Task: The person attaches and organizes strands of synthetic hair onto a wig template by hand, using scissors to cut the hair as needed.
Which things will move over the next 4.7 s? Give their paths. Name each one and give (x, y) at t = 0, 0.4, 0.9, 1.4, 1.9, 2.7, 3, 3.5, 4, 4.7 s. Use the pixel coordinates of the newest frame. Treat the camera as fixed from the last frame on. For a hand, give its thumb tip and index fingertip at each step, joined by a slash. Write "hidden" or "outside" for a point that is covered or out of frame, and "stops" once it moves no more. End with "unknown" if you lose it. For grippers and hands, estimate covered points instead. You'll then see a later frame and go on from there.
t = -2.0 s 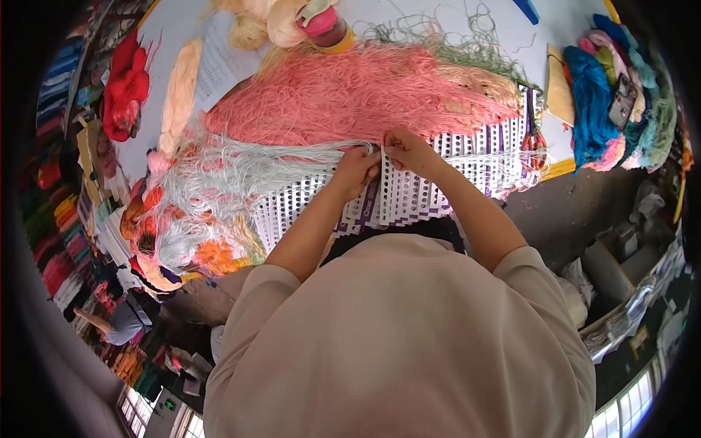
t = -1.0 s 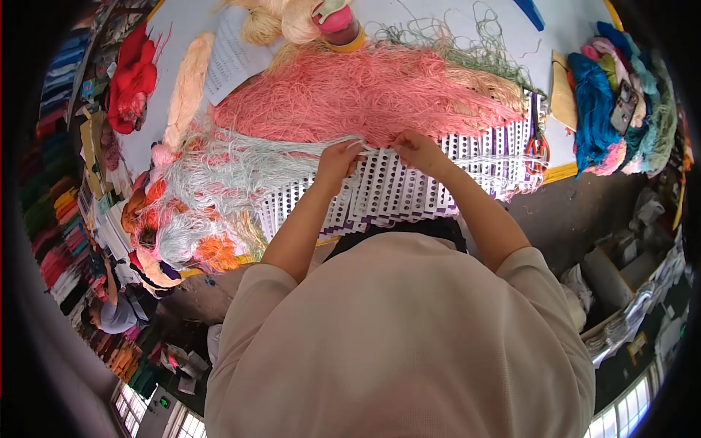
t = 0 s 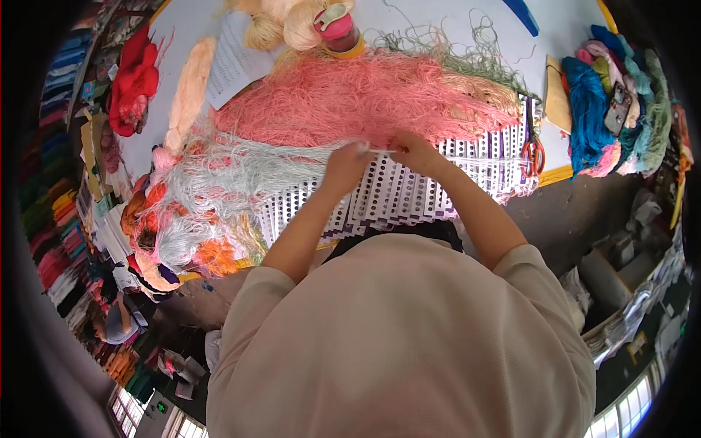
thin strand of white synthetic hair: (381, 151) (293, 153) (308, 203) (312, 232) (313, 248) (322, 266) (312, 280) hidden hidden hidden
left hand: (370, 154)/(365, 158) (181, 157)/(192, 152) (274, 178)/(319, 165) (288, 215)/(322, 205) (275, 236)/(339, 225) (290, 279)/(309, 268) (327, 292)/(334, 272) (331, 271)/(331, 267) (311, 276)/(304, 276) (317, 259)/(312, 271)
right hand: (395, 155)/(394, 149) (396, 153)/(392, 150) (334, 200)/(332, 189) (327, 235)/(327, 236) (317, 255)/(318, 245) (330, 279)/(336, 267) (328, 292)/(335, 282) (336, 280)/(342, 274) (316, 281)/(321, 271) (335, 274)/(340, 269)

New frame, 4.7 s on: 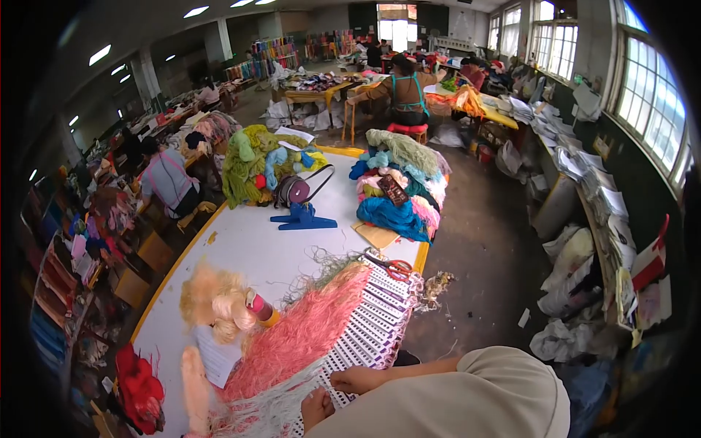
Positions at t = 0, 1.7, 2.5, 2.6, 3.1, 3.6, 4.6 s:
thin strand of white synthetic hair: hidden (398, 248) (329, 339) (330, 339) (323, 344) (333, 341) (322, 372)
left hand: (320, 389)/(325, 401) (281, 394)/(277, 384) (332, 342)/(335, 343) (333, 343)/(336, 344) (317, 347)/(317, 347) (334, 342)/(337, 340) (314, 369)/(321, 370)
right hand: (336, 389)/(338, 387) (366, 267)/(364, 269) (333, 336)/(332, 335) (333, 336)/(333, 335) (335, 338)/(335, 339) (335, 340)/(332, 339) (394, 269)/(395, 262)

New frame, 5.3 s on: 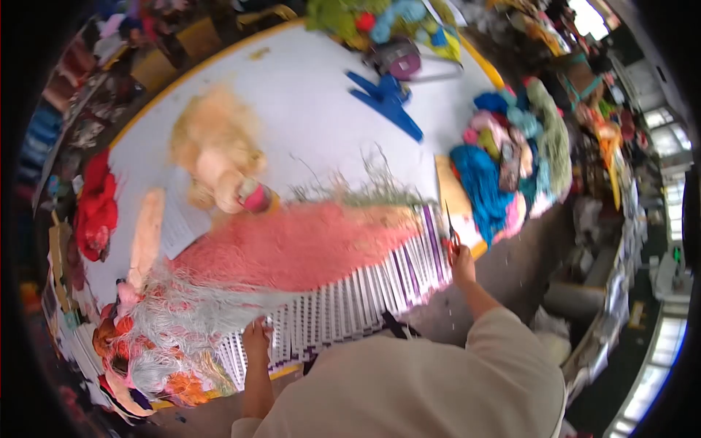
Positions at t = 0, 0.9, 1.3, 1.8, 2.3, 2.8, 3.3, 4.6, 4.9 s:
red-handled scissors: (452, 238) (379, 170) stops
hank of silver-white synthetic hair: (148, 372) (148, 372) (148, 372) (148, 372) (148, 372) (148, 374) (123, 419) (265, 408) (255, 388)
thin strand of white synthetic hair: (266, 324) (253, 338) (205, 415) (261, 407) hidden hidden hidden outside (221, 413)
left hand: (257, 320)/(264, 318) (227, 344)/(237, 330) (183, 418)/(209, 406) (211, 429)/(214, 421) (165, 413)/(166, 412) (144, 394)/(147, 394) (117, 430)/(108, 420) outside (226, 431)/(238, 420)
right hand: (452, 252)/(457, 248) (255, 337)/(251, 322) (214, 416)/(216, 417) (253, 401)/(254, 402) (341, 408)/(332, 412) (195, 431)/(189, 431) outside/(204, 436) outside (220, 413)/(213, 411)

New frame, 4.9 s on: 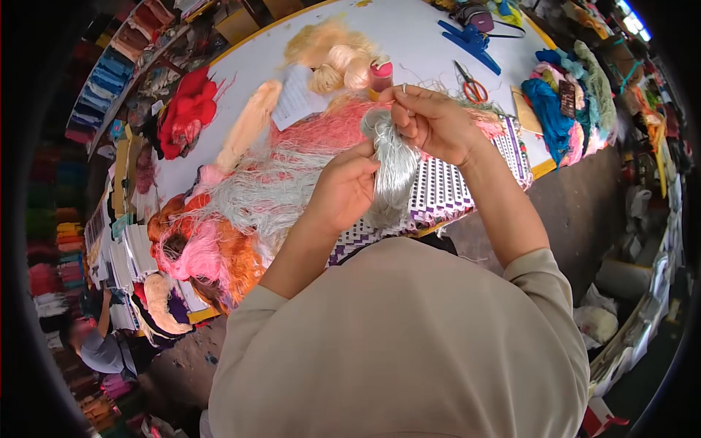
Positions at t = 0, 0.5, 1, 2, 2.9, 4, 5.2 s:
hank of silver-white synthetic hair: (392, 166) (366, 141) (393, 144) (375, 152) (387, 153) (377, 158) (345, 183)
thin strand of white synthetic hair: (404, 91) (467, 77) (434, 107) (398, 119) (416, 112) (412, 127) (415, 164)
left hand: (374, 158)/(395, 143) (359, 140)/(361, 117) (330, 143)/(331, 126) (362, 166)/(360, 144) (373, 159)/(374, 134) (362, 158)/(363, 142) (284, 181)/(293, 166)
right hand: (404, 90)/(389, 100) (450, 92)/(442, 77) (411, 139)/(410, 116) (390, 155)/(382, 133) (406, 149)/(411, 135) (407, 148)/(395, 135) (410, 209)/(398, 151)

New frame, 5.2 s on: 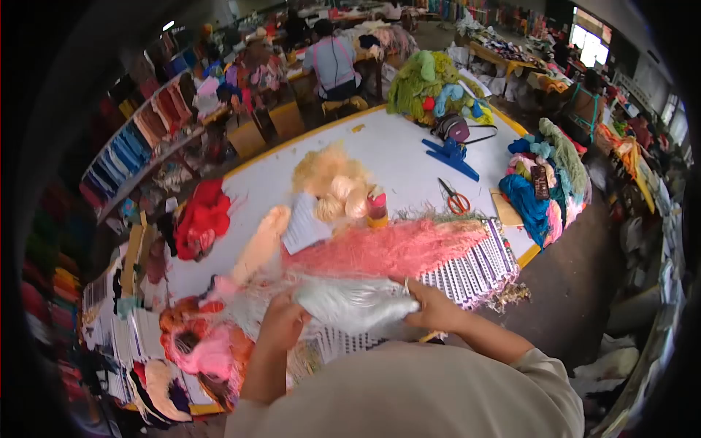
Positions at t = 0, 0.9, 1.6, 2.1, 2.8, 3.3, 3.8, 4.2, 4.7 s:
hank of silver-white synthetic hair: (353, 303) (353, 293) (300, 294) (298, 302) (297, 299) (282, 301) (277, 308) (313, 308) (424, 274)
thin strand of white synthetic hair: (406, 286) (380, 247) hidden hidden (351, 301) (356, 282) (361, 291) hidden hidden
left hand: (308, 303)/(314, 291) (347, 330)/(345, 335) (270, 273)/(284, 274) (289, 289)/(298, 286) (242, 280)/(247, 285) (202, 272)/(207, 273) (200, 287)/(210, 290) (259, 295)/(271, 301) (394, 253)/(405, 257)
right hand: (405, 320)/(393, 277) (374, 281)/(366, 229) (425, 234)/(412, 231) (436, 244)/(428, 236) (427, 300)/(425, 302) (457, 275)/(458, 278) (461, 291)/(474, 270) (461, 343)/(454, 335) (517, 303)/(509, 295)

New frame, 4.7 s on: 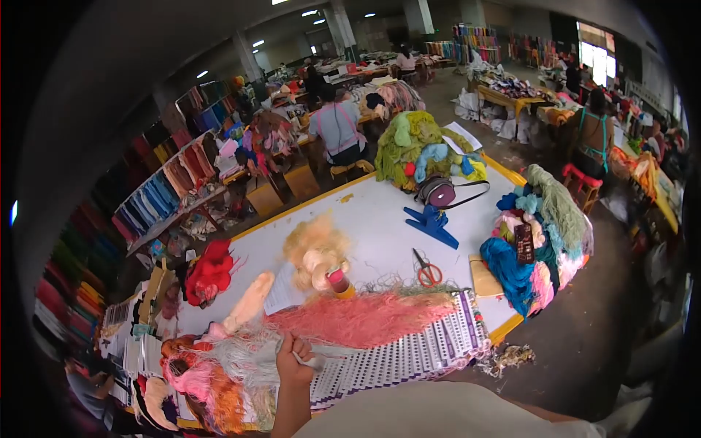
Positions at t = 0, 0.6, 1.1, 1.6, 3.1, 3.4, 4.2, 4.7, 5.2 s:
hank of silver-white synthetic hair: (310, 354) (330, 366) (288, 363) (279, 332) (298, 331) (314, 336) (296, 334) (310, 347) (306, 349)
thin strand of white synthetic hair: hidden hidden hidden (294, 324) (306, 319) (320, 324) (315, 322) (323, 346) hidden
left hand: (283, 332)/(292, 337) (297, 355)/(308, 356) (267, 348)/(275, 350) (265, 314)/(298, 307) (299, 322)/(312, 313) (315, 329)/(323, 319) (293, 323)/(301, 321) (320, 349)/(317, 353) (317, 353)/(321, 358)
right hand: (438, 392)/(439, 381) (463, 375)/(463, 364) (389, 357)/(394, 349) (302, 330)/(302, 323) (305, 324)/(306, 323) (317, 323)/(317, 322) (328, 318)/(327, 326) (326, 349)/(329, 349) (316, 342)/(315, 346)

